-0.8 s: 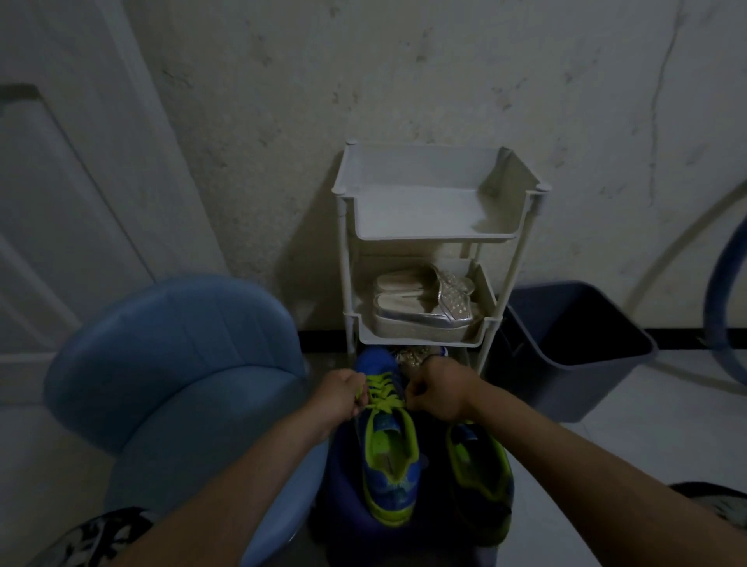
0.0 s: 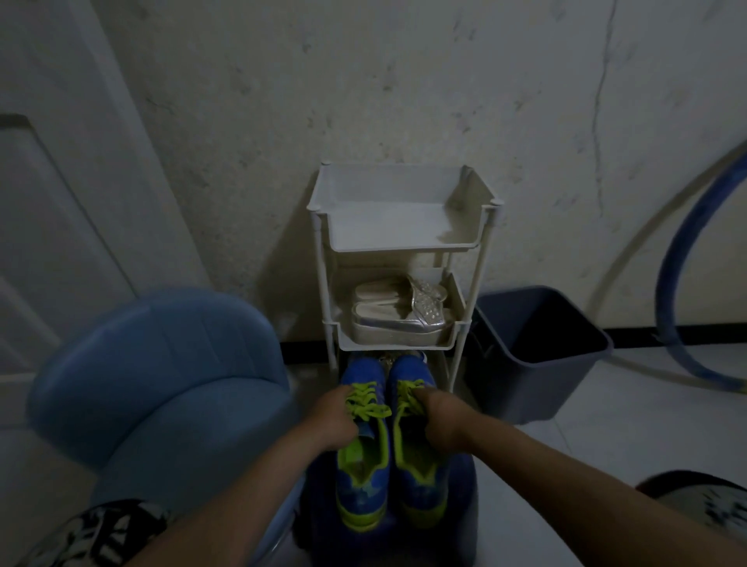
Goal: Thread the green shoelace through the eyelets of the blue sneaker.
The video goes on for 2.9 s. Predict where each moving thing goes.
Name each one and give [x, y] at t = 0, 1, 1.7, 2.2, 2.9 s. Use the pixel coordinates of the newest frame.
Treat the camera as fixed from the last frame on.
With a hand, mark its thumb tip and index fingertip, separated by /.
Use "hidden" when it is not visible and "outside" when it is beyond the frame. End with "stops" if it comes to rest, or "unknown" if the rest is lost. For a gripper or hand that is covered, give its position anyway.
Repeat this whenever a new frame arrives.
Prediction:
blue sneaker with green laces: [363, 440] [366, 404] [369, 176] [368, 157] [371, 165]
blue sneaker with green laces: [417, 437] [434, 407] [446, 160] [424, 142] [424, 149]
left hand: [358, 433]/[361, 406] [346, 392]/[361, 341] [343, 172]/[356, 114] [350, 159]/[359, 117] [394, 183]/[355, 136]
right hand: [416, 428]/[412, 397] [450, 405]/[431, 349] [481, 187]/[449, 123] [451, 170]/[428, 124] [417, 177]/[425, 138]

